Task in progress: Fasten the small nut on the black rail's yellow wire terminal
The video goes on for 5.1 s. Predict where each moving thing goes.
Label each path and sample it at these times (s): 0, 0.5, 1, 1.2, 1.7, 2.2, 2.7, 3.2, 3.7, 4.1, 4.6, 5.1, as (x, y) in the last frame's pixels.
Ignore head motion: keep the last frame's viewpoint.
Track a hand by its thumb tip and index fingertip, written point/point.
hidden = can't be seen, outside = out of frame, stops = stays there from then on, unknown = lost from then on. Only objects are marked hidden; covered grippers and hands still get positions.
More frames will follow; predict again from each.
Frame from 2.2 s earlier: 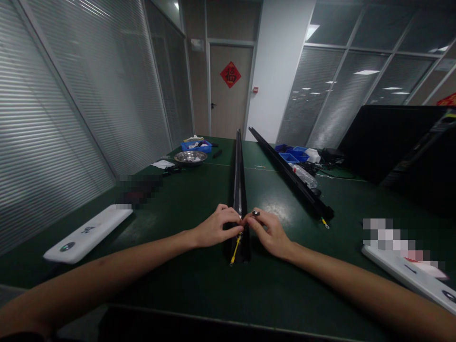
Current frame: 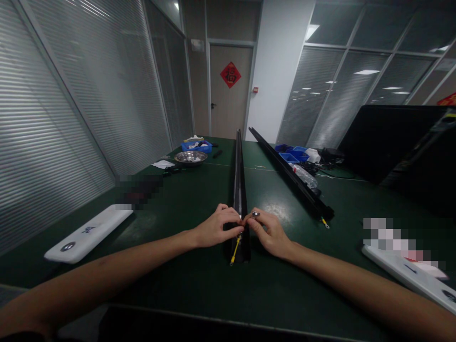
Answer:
right hand: (185, 220)/(178, 228) (184, 220)/(178, 227) (183, 220)/(178, 228) (183, 221)/(178, 228) (184, 218)/(177, 227) (182, 218)/(179, 227) (180, 217)/(177, 225) (179, 214)/(177, 219) (183, 206)/(180, 214) stops

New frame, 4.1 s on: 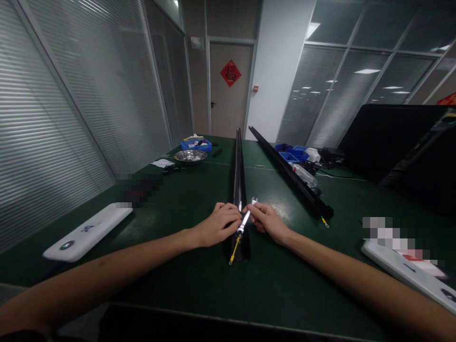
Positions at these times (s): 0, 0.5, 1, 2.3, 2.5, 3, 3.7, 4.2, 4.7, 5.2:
right hand: (182, 205)/(182, 213) (181, 206)/(183, 216) (182, 207)/(181, 216) (185, 204)/(181, 212) (184, 205)/(180, 212) (184, 205)/(180, 212) (185, 205)/(182, 211) (184, 205)/(183, 213) (187, 202)/(182, 206) (188, 202)/(181, 203)

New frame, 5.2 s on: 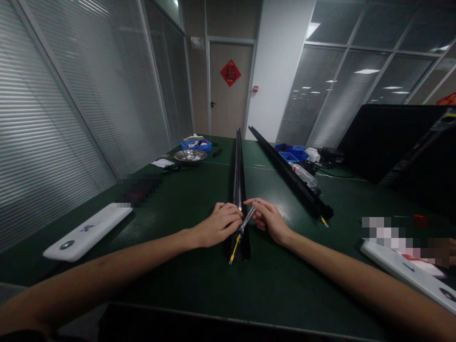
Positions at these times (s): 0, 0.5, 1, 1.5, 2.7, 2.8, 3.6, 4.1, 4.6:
left hand: (176, 222)/(178, 230) (177, 222)/(179, 229) (173, 218)/(180, 219) (170, 212)/(178, 206) (159, 205)/(164, 188) (159, 206)/(164, 189) (172, 223)/(177, 227) (177, 229)/(182, 226) (175, 220)/(183, 232)
right hand: (187, 202)/(180, 202) (190, 200)/(181, 198) (184, 199)/(179, 199) (178, 197)/(176, 199) (157, 209)/(148, 210) (157, 211)/(149, 213) (182, 219)/(180, 216) (197, 210)/(196, 208) (194, 204)/(195, 201)

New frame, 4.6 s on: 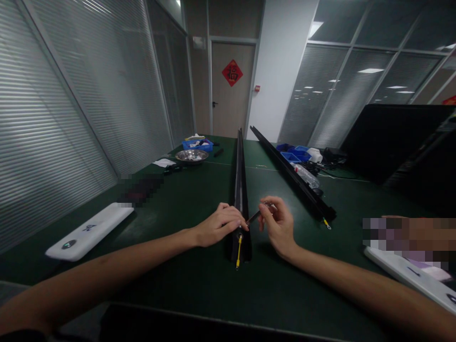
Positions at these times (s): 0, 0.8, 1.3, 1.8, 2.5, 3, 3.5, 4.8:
right hand: (196, 205)/(197, 202) (185, 211)/(182, 221) (185, 213)/(181, 224) stops

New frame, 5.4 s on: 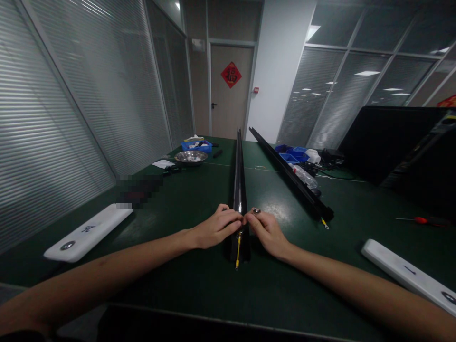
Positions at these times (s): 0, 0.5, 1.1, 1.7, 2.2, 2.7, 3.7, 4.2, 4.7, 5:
small silver wrench: (252, 217) (252, 217) (253, 218) (252, 218) (251, 219) (250, 218) (237, 215) (232, 215) (229, 211) (229, 210)
left hand: (177, 223)/(178, 230) (179, 224)/(179, 231) (179, 224)/(179, 230) (177, 223)/(182, 225) (174, 215)/(172, 216) (169, 206)/(159, 225) unknown

